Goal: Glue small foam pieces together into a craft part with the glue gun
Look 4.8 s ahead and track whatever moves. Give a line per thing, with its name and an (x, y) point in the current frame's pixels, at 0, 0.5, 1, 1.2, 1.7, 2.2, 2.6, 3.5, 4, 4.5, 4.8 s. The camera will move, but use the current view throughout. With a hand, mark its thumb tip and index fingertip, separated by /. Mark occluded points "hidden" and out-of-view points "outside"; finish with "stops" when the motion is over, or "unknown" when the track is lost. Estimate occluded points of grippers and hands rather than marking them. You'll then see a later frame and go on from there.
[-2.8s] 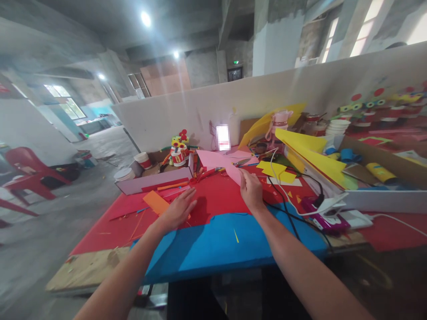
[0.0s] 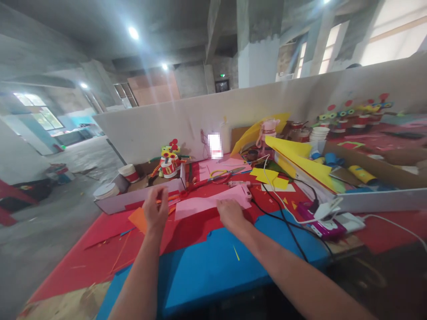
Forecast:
long pink sheet: (210, 202) (212, 199) (212, 203) (214, 210) (210, 207) (215, 204) (215, 206) (214, 209) (207, 210) (214, 207) (215, 209)
left hand: (169, 192)/(171, 190) (206, 217)/(212, 206) (198, 213)/(204, 217) (199, 219)/(206, 223) (212, 218)/(217, 219) (189, 214)/(191, 216) (188, 215)/(186, 217) (191, 216)/(190, 219) (218, 207)/(224, 210) (213, 220)/(218, 215) (198, 220)/(203, 212)
right hand: (223, 208)/(218, 206) (213, 214)/(213, 209) (246, 193)/(248, 192) (247, 188)/(249, 184) (227, 203)/(226, 195) (237, 204)/(236, 208) (242, 206)/(238, 201) (229, 202)/(225, 195) (220, 219)/(218, 224) (227, 217)/(226, 220) (227, 216)/(228, 220)

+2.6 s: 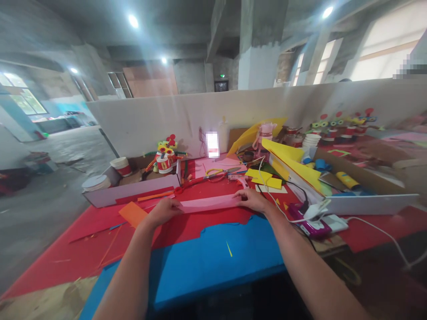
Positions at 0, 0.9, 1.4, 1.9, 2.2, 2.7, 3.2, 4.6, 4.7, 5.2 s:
left hand: (182, 211)/(180, 213) (185, 213)/(184, 215) (214, 204)/(219, 207) (208, 216)/(213, 212) (193, 216)/(198, 209) (183, 229)/(189, 216) (183, 211)/(178, 221) (179, 211)/(176, 219) stops
right hand: (237, 204)/(233, 200) (225, 199)/(221, 192) (215, 217)/(212, 221) (222, 214)/(221, 217) (221, 214)/(222, 217) (223, 214)/(224, 217) (235, 205)/(238, 210) (237, 199)/(239, 202) stops

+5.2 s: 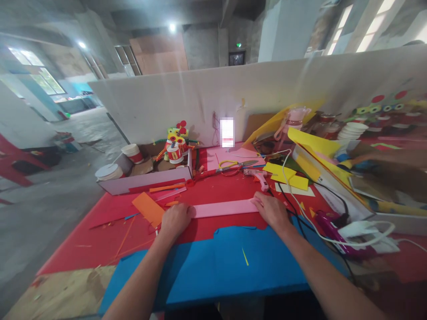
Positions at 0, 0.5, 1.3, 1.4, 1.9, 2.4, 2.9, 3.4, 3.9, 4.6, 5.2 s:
left hand: (190, 208)/(188, 215) (190, 208)/(187, 216) (190, 209)/(187, 216) (190, 208)/(187, 215) (190, 207)/(187, 215) (190, 207)/(188, 214) (192, 208)/(205, 198) (198, 214)/(222, 210) (200, 216)/(218, 212) (238, 236)/(233, 210) (202, 248)/(202, 218)
right hand: (253, 199)/(256, 203) (254, 200)/(256, 203) (254, 200)/(256, 203) (253, 199)/(256, 202) (253, 199)/(255, 201) (254, 200)/(255, 199) (255, 200)/(255, 191) (257, 199)/(256, 193) (213, 233)/(213, 211) (231, 241)/(226, 213) (228, 243)/(224, 217)

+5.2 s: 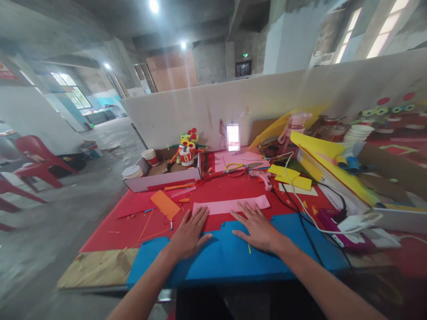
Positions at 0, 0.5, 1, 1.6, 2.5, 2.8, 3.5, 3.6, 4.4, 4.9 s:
long pink sheet: (230, 205) (231, 204) (230, 204) (234, 193) (223, 186) (222, 184) (229, 177) (234, 182) (242, 181) (227, 186)
left hand: (211, 237)/(211, 211) (234, 228)/(229, 209) (204, 215)/(207, 217) (215, 188)/(217, 190) (205, 182)/(208, 192) (198, 181)/(201, 189) (208, 180)/(216, 192) (213, 182)/(220, 196) (205, 179)/(204, 193) (223, 188)/(220, 199)
right hand: (234, 233)/(230, 211) (239, 229)/(235, 209) (264, 219)/(261, 209) (226, 193)/(222, 192) (237, 190)/(231, 189) (254, 188)/(248, 188) (236, 182)/(237, 188) (234, 182)/(235, 192) (239, 180)/(239, 195) (228, 185)/(228, 201)

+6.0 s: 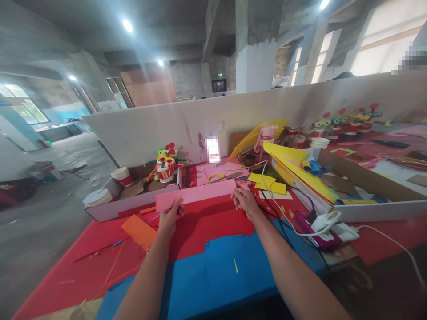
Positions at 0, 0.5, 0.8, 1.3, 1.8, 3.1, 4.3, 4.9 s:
long pink sheet: (197, 194) (215, 215) (220, 214) (219, 213) (224, 213) (223, 210) (224, 212) (230, 211)
red utility knife: (196, 191) (196, 191) (196, 191) (196, 191) (196, 191) (182, 197) (174, 208) (179, 212)
left hand: (182, 198)/(182, 207) (186, 221)/(178, 227) (192, 221)/(184, 231) (185, 220)/(179, 229) (181, 209)/(179, 219) (173, 205)/(179, 194) (165, 216)/(175, 203) (168, 215)/(181, 207)
right hand: (233, 188)/(232, 198) (246, 195)/(252, 205) (197, 237)/(198, 217) (238, 224)/(242, 213) (201, 233)/(201, 214) (204, 217)/(203, 208) (204, 212)/(200, 204) (203, 211)/(197, 207)

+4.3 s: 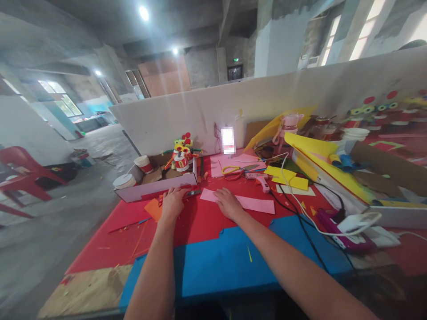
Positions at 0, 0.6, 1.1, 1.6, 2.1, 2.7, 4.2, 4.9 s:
red utility knife: (189, 195) (194, 198) (192, 202) (191, 204) (193, 204) (190, 202) hidden (199, 203)
left hand: (181, 201)/(190, 190) (184, 200)/(196, 194) (187, 203)/(199, 199) (187, 206)/(198, 202) (190, 205)/(202, 202) (188, 203)/(198, 200) unknown

